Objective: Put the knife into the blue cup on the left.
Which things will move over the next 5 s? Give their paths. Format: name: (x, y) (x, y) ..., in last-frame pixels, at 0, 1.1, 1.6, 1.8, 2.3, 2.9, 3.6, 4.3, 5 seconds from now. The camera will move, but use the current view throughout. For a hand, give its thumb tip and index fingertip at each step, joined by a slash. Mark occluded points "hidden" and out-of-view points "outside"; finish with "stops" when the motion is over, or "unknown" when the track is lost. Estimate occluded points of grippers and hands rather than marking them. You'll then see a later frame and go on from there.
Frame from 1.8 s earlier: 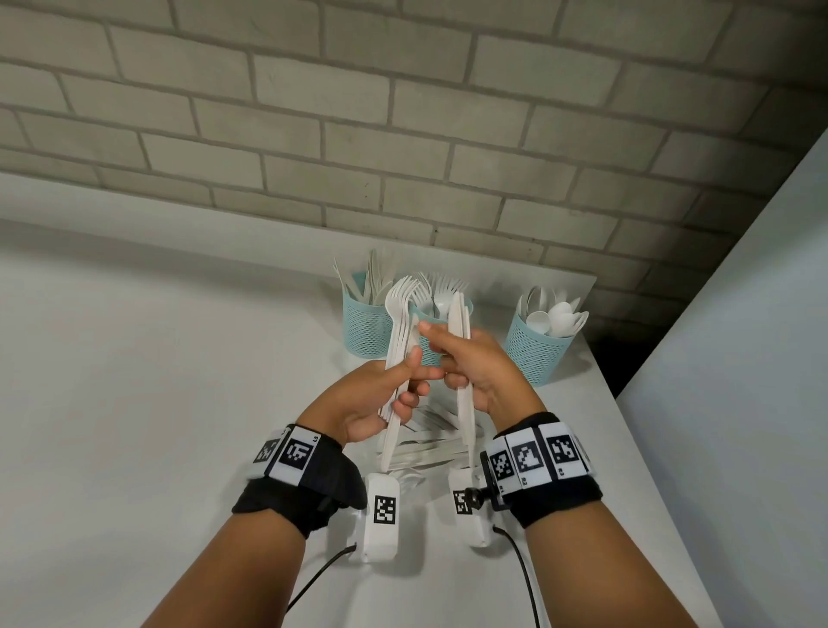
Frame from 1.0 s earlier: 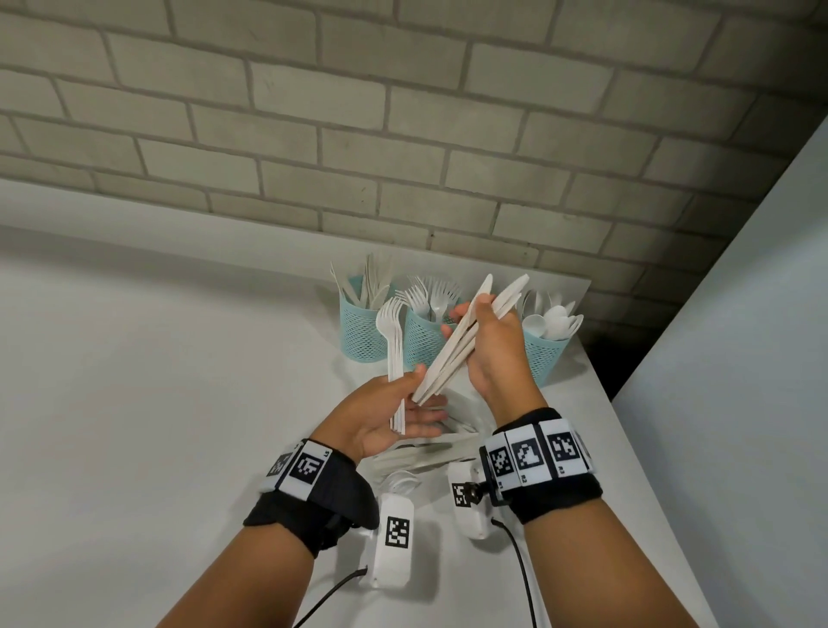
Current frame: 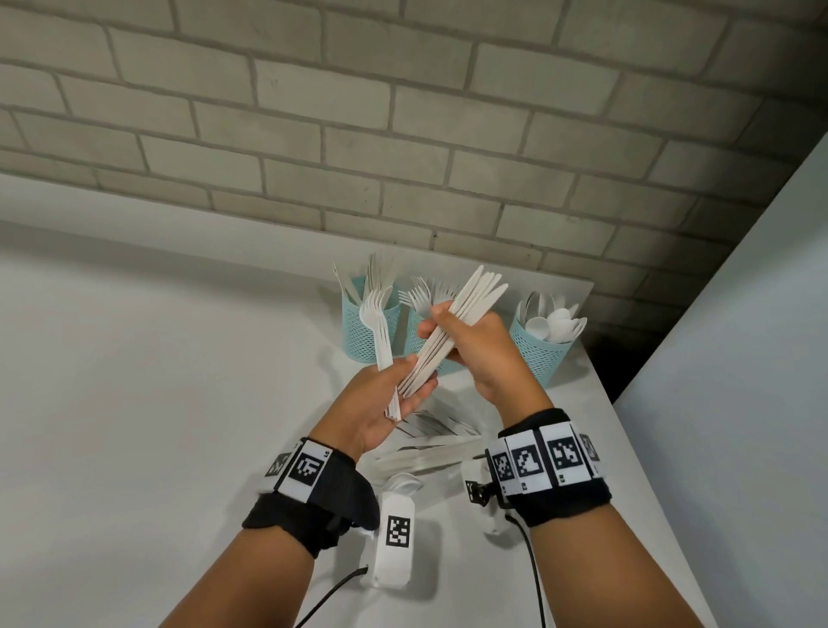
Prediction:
bunch of white plastic knives: (449, 333) (377, 291) hidden hidden hidden hidden hidden hidden hidden
bunch of white plastic forks: (384, 355) (329, 307) (378, 291) (401, 310) (435, 349) (450, 347) (456, 290) hidden hidden
clear plastic bag of cutlery: (430, 447) (430, 447) (430, 447) (430, 447) (430, 447) (430, 447) (419, 449) (416, 461) (414, 452)
left hand: (417, 356)/(429, 358) (346, 291)/(360, 306) (382, 301)/(392, 300) (409, 313)/(410, 306) (432, 342)/(446, 349) (440, 359)/(452, 369) (393, 406)/(395, 394) (395, 399)/(406, 369) (387, 388)/(405, 382)
right hand: (435, 305)/(429, 308) (371, 247)/(380, 245) (356, 254)/(387, 232) (398, 282)/(409, 260) (440, 315)/(433, 308) (466, 311)/(455, 315) (456, 271)/(461, 250) (425, 419)/(413, 423) (398, 425)/(398, 391)

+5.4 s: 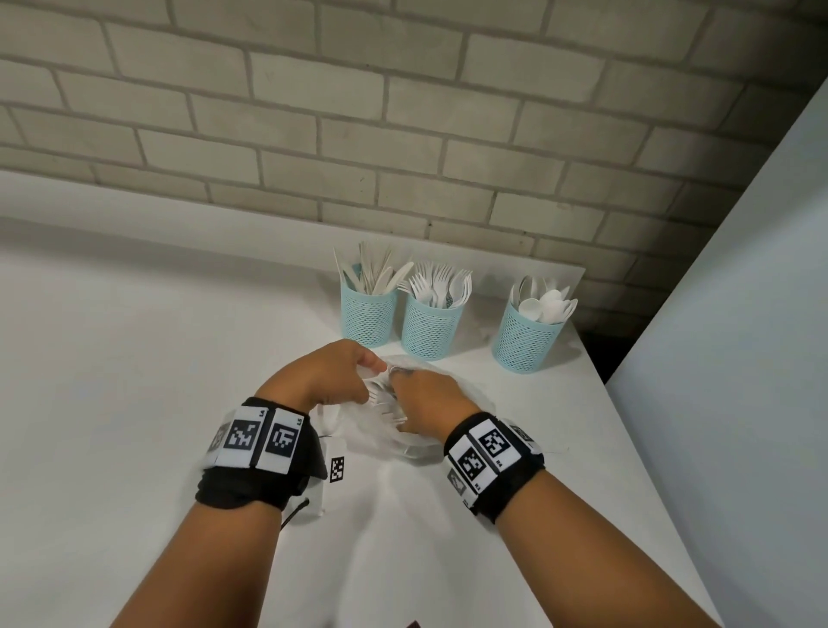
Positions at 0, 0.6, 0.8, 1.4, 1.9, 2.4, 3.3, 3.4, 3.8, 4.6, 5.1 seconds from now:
few white plastic knives: hidden hidden (406, 385) (439, 366) (463, 345) (458, 324) (430, 343) (427, 346) (435, 343) (416, 290) (387, 237)
few white plastic forks: hidden hidden hidden (412, 378) (427, 339) (429, 312) (403, 332) (401, 331) (396, 336) (348, 310) (318, 305)
white plastic spoon: hidden hidden hidden hidden (442, 351) (446, 318) (420, 333) (417, 334) (414, 336) (367, 314) (332, 310)
left hand: (358, 396)/(388, 364) (350, 394)/(389, 353) (356, 391)/(393, 351) (359, 379)/(384, 340) (381, 361)/(374, 338) (445, 340)/(449, 343) (435, 348)/(450, 352) (432, 349)/(445, 346) (430, 349)/(445, 345) (387, 314)/(394, 320) (330, 284)/(355, 303)
right hand: (400, 406)/(394, 381) (409, 410)/(399, 385) (409, 407)/(415, 402) (419, 397)/(422, 394) (427, 357)/(423, 352) (422, 316)/(414, 311) (431, 314)/(413, 325) (429, 326)/(417, 326) (424, 323)/(414, 326) (413, 274)/(407, 275) (377, 229)/(373, 224)

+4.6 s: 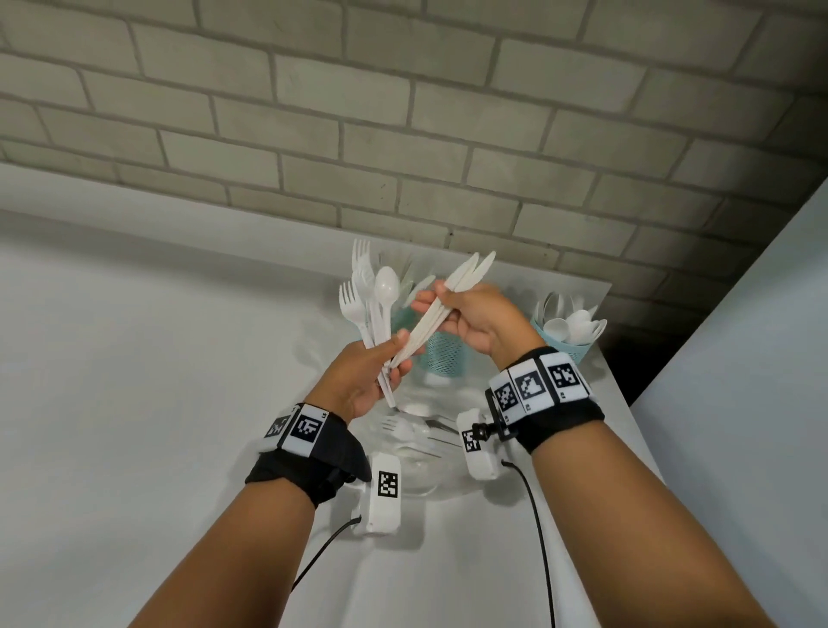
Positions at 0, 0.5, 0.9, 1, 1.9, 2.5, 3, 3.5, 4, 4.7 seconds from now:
few white plastic knives: (440, 308) (410, 251) (400, 288) (400, 288) hidden hidden hidden hidden hidden hidden
few white plastic forks: (367, 326) (336, 320) (344, 322) (348, 323) (429, 345) (432, 365) (428, 356) (432, 352) (438, 361) (436, 363)
white plastic spoon: (387, 330) (351, 325) (358, 329) (363, 330) (413, 360) (416, 374) (414, 373) (416, 365) (418, 357) (413, 370)
left hand: (407, 332)/(414, 338) (350, 298)/(375, 318) (358, 309)/(376, 313) (366, 315)/(384, 318) (446, 345)/(467, 350) (445, 357)/(462, 367) (452, 355)/(452, 369) (444, 357)/(444, 352) (442, 337)/(452, 345) (432, 342)/(444, 355)
right hand: (436, 290)/(430, 291) (399, 241)/(396, 236) (405, 239)/(409, 226) (410, 240)/(414, 221) (457, 295)/(450, 283) (450, 303)/(454, 294) (425, 305)/(444, 290) (431, 327)/(441, 287) (450, 313)/(458, 288) (474, 318)/(462, 310)

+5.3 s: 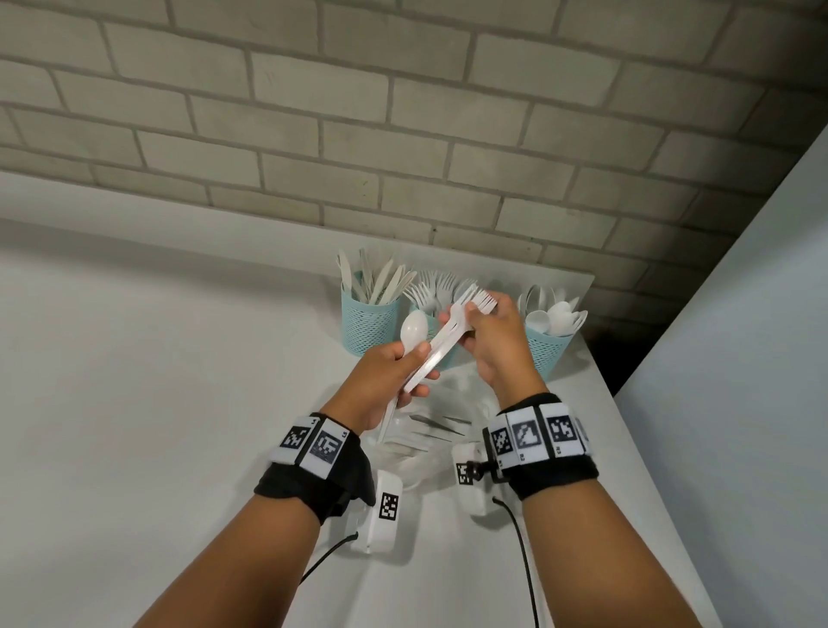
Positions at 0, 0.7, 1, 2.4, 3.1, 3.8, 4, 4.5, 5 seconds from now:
few white plastic forks: (446, 339) (439, 303) hidden hidden hidden hidden hidden hidden hidden
white plastic spoon: (401, 370) (399, 344) (410, 351) hidden hidden hidden hidden hidden hidden
few white plastic spoons: hidden hidden hidden hidden hidden (410, 426) (423, 414) (452, 339) (423, 329)
small bunch of white plastic forks: hidden hidden hidden hidden hidden hidden hidden (465, 339) (438, 330)
left hand: (428, 338)/(435, 348) (396, 303)/(429, 318) (421, 325)/(427, 320) (386, 374)/(406, 360) (388, 369)/(419, 352) (392, 376)/(423, 364) (390, 371)/(420, 357) (418, 341)/(429, 338) (445, 341)/(455, 367)
right hand: (470, 303)/(472, 291) (461, 272)/(456, 270) (455, 271)/(465, 253) (511, 290)/(493, 285) (395, 429)/(402, 393) (420, 411)/(409, 405) (423, 402)/(417, 398) (445, 335)/(438, 334) (428, 302)/(415, 306)

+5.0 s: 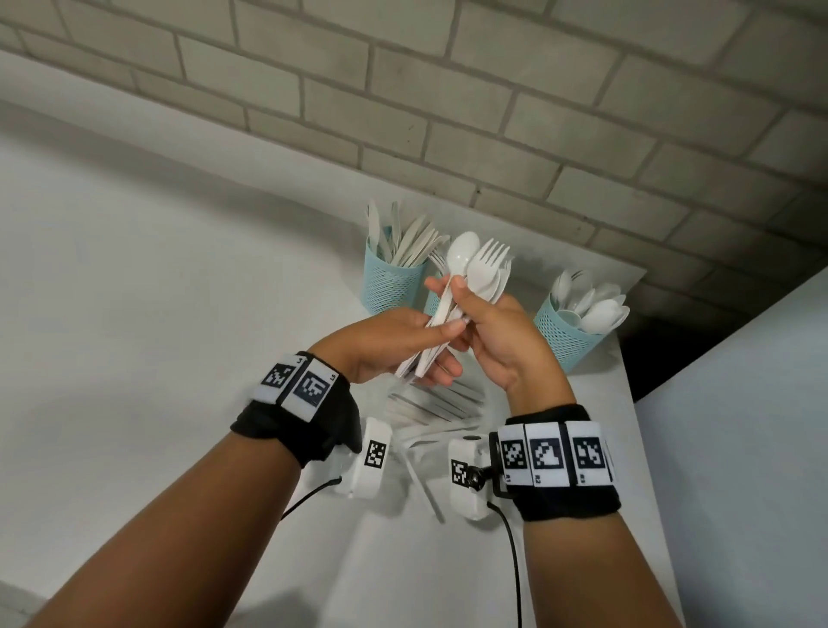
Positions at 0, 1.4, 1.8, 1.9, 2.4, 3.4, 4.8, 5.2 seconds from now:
few white plastic spoons: (442, 304) (479, 334) (501, 348) (494, 351) (491, 345) (633, 275) (596, 309) hidden
small bunch of white plastic forks: (458, 308) (423, 318) (446, 321) (453, 324) (451, 326) (457, 321) (448, 313) (473, 295)
left hand: (463, 321)/(470, 349) (434, 334)/(447, 336) (453, 317)/(455, 349) (450, 314)/(458, 350) (460, 324)/(464, 348) (475, 319)/(482, 335) (453, 286)/(478, 315) (478, 273)/(488, 316)
right hand: (453, 275)/(438, 278) (501, 296)/(483, 289) (481, 276)/(488, 280) (468, 278)/(479, 280) (488, 283)/(478, 282) (748, 219)/(706, 233) (481, 258)/(461, 242) (503, 243)/(487, 237)

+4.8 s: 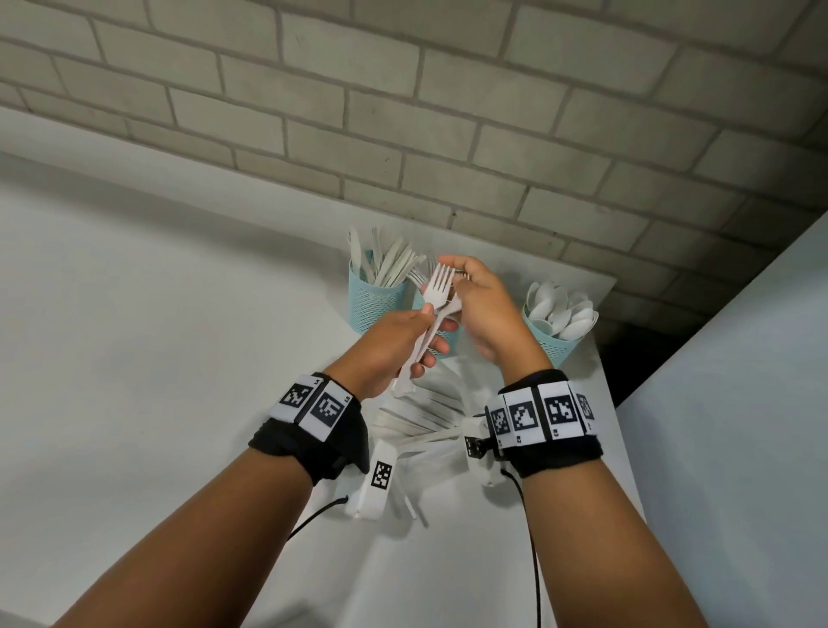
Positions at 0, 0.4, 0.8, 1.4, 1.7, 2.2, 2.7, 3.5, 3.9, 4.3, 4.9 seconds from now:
clear plastic bag of cutlery: (427, 425) (427, 425) (414, 421) (415, 425) (401, 439) (392, 426) (403, 413) (408, 432) (408, 432) (408, 432) (400, 432)
small bunch of white plastic forks: (426, 326) (449, 309) (478, 256) (438, 285) hidden hidden hidden hidden hidden hidden hidden
handful of white plastic forks: hidden hidden hidden hidden hidden hidden hidden (447, 329) (439, 331) (433, 333) (513, 258)
left hand: (428, 301)/(453, 326) (450, 288)/(463, 328) (434, 349)/(413, 350) (374, 365)/(392, 354) (380, 357)/(390, 349) (368, 383)/(396, 333) (378, 370)/(406, 324) (414, 357)/(420, 318) (434, 342)/(442, 358) (424, 344)/(444, 355) (397, 395)/(406, 381)
right hand: (453, 274)/(433, 260) (473, 260)/(458, 255) (509, 221)/(491, 215) (449, 268)/(446, 259) (409, 392)/(418, 400) (397, 410)/(389, 410) (396, 414)/(404, 400) (433, 334)/(431, 329) (425, 315)/(421, 320) (434, 309)/(417, 311) (509, 245)/(519, 237)

